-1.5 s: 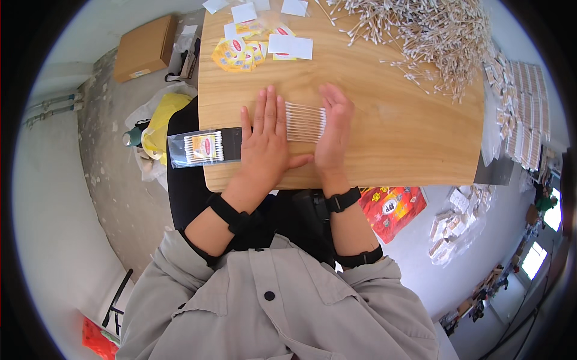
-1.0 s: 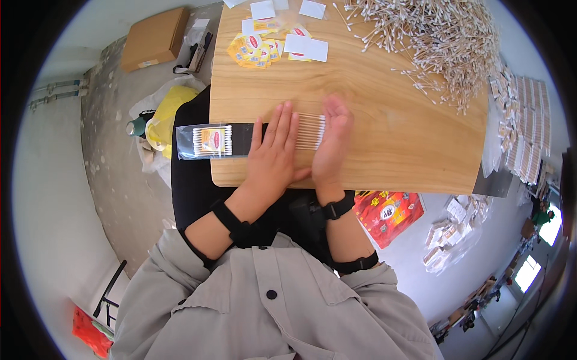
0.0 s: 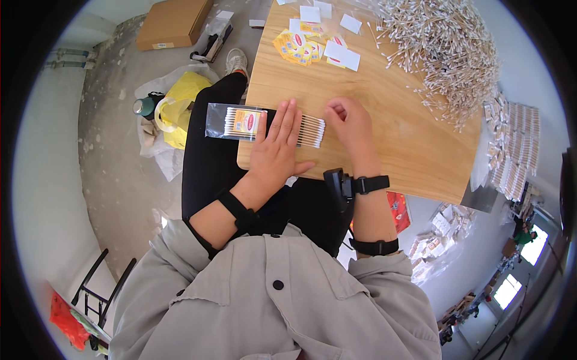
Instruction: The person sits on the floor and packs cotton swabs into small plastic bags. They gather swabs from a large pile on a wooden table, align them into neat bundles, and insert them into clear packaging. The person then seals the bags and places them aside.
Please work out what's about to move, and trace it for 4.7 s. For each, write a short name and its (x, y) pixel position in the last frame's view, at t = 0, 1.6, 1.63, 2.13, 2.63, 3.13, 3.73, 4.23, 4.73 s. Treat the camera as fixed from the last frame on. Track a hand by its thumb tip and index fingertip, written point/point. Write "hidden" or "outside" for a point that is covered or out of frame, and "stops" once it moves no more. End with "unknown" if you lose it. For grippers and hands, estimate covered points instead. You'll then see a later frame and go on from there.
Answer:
clear plastic swab bag with yellow label: (240, 121) (240, 121) (240, 121) (240, 121) (241, 122) (247, 123) (248, 123) (247, 124) (228, 121)
row of cotton swabs: (305, 130) (293, 130) (294, 130) (295, 130) (291, 128) (295, 129) (289, 129) (285, 128) (283, 127)
left hand: (311, 165)/(296, 109) (300, 162)/(290, 116) (300, 164)/(290, 116) (304, 172)/(292, 117) (224, 113)/(202, 100) (228, 105)/(234, 113) (229, 106)/(236, 112) (227, 105)/(228, 106) (271, 146)/(281, 104)
right hand: (327, 111)/(330, 105) (315, 111)/(316, 88) (317, 110)/(320, 89) (312, 112)/(316, 88) (312, 105)/(313, 88) (314, 106)/(316, 89) (309, 108)/(309, 89) (305, 106)/(304, 88) (303, 105)/(305, 87)

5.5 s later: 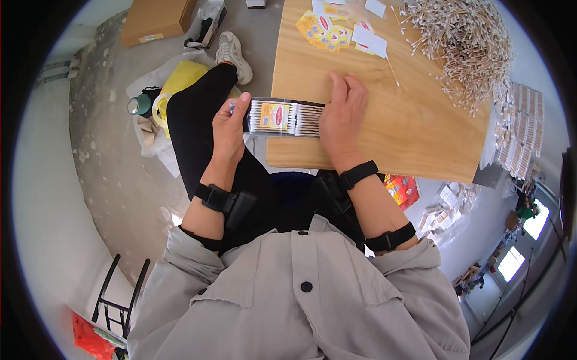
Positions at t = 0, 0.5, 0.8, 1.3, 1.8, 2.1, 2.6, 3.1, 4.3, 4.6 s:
row of cotton swabs: (314, 120) (305, 118) (301, 117) (299, 119) hidden hidden hidden hidden hidden hidden
single cotton swab: (392, 70) (392, 70) (392, 70) (392, 70) (392, 70) (390, 71) (388, 73) (383, 97) hidden hidden
left hand: (244, 94)/(250, 101) (247, 95)/(254, 101) (248, 95)/(252, 103) (247, 95)/(255, 103) (249, 98)/(253, 107) (236, 101)/(241, 102) (488, 359)/(494, 352) (495, 321)/(501, 309) (381, 146)/(391, 103) (375, 158)/(385, 113)
right hand: (333, 94)/(334, 75) (326, 93)/(325, 71) (320, 90)/(324, 70) (325, 105)/(322, 85) (298, 105)/(299, 84) (301, 103)/(307, 85) (391, 79)/(396, 78) (427, 94)/(439, 87) (408, 91)/(416, 81) (410, 88)/(412, 83)

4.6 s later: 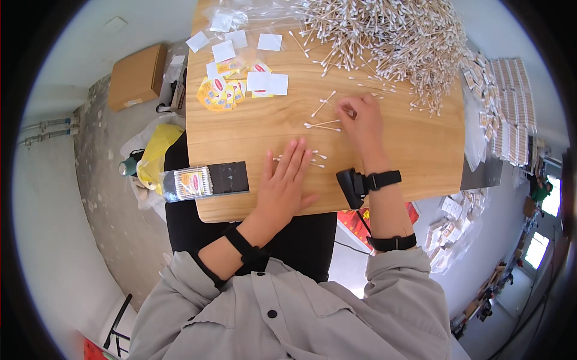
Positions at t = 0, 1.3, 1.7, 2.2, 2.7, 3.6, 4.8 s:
left hand: (313, 197)/(308, 149) (312, 202)/(300, 148) (309, 210)/(305, 154) (314, 198)/(310, 137) (319, 187)/(309, 130) (311, 200)/(310, 146) (303, 190)/(303, 134)
right hand: (339, 111)/(341, 105) (324, 156)/(327, 142) (323, 155)/(327, 146) (336, 135)/(338, 128) (325, 143)/(328, 136) (325, 131)/(329, 120) (331, 140)/(330, 137)

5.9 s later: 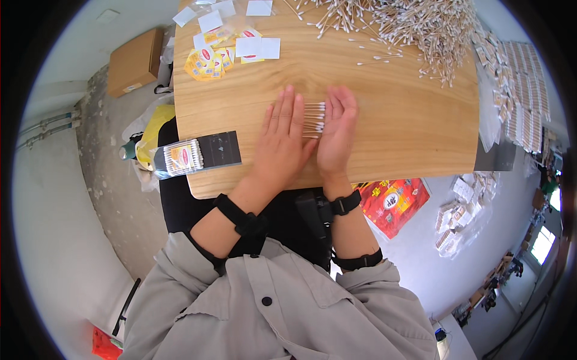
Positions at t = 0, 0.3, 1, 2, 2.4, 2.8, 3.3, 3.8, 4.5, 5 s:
row of cotton swabs: (307, 120) (303, 120) (303, 117) (290, 138) (291, 134) (291, 134) (288, 134) (276, 135) (246, 143) (239, 144)
left hand: (316, 144)/(298, 94) (297, 153)/(264, 100) (304, 140)/(286, 90) (301, 176)/(285, 120) (305, 174)/(287, 118) (306, 173)/(289, 119) unknown
right hand: (354, 110)/(344, 89) (366, 108)/(354, 87) (368, 110)/(355, 88) (348, 86)/(353, 82) (320, 123)/(320, 116) (312, 120)/(308, 115) (325, 118)/(318, 96) (298, 117)/(290, 98) (266, 116)/(262, 92) (262, 121)/(252, 96)

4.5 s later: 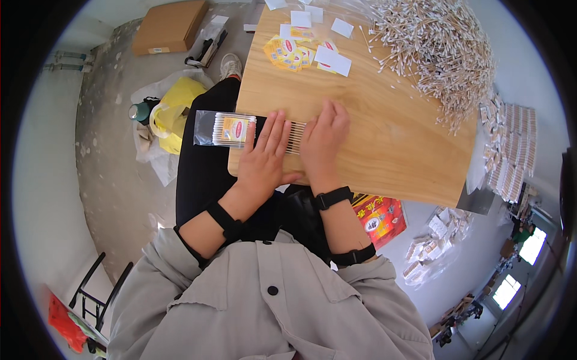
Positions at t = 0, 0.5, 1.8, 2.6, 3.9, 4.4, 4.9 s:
left hand: (299, 176)/(286, 122) (280, 154)/(277, 113) (293, 173)/(281, 123) (292, 181)/(284, 130) unknown
right hand: (318, 119)/(325, 98) (310, 122)/(313, 98) (305, 117)/(312, 95) (303, 121)/(318, 96) (309, 117)/(328, 99) (312, 118)/(322, 101) (304, 112)/(309, 95)

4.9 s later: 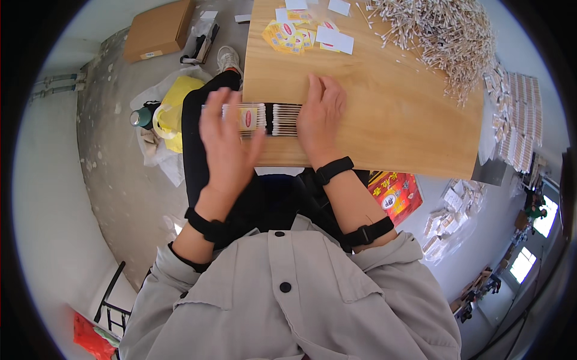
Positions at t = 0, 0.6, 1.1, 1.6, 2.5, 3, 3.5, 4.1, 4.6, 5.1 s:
row of cotton swabs: (291, 120) (291, 121) (279, 120) (270, 119) hidden hidden hidden hidden hidden hidden
small bunch of cotton swabs: hidden hidden hidden hidden hidden hidden hidden (361, 92) (352, 109) (348, 118)
small bunch of cotton swabs: hidden hidden hidden hidden hidden hidden hidden hidden (394, 45) (362, 81)
left hand: (257, 131)/(239, 95) (220, 103)/(231, 108) (223, 104)/(232, 109) (222, 103)/(229, 110) (224, 103)/(231, 115) (218, 109)/(227, 114) (181, 127)/(170, 113) (361, 127)/(366, 88) (346, 125)/(353, 98) (338, 123)/(349, 106)
right hand: (311, 94)/(314, 76) (310, 93)/(312, 76) (299, 93)/(299, 75) (286, 92)/(284, 73) (272, 108)/(272, 86) (249, 112)/(258, 90) (402, 63)/(421, 55) (371, 85)/(377, 75) (396, 53)/(401, 47) (373, 95)/(374, 86)

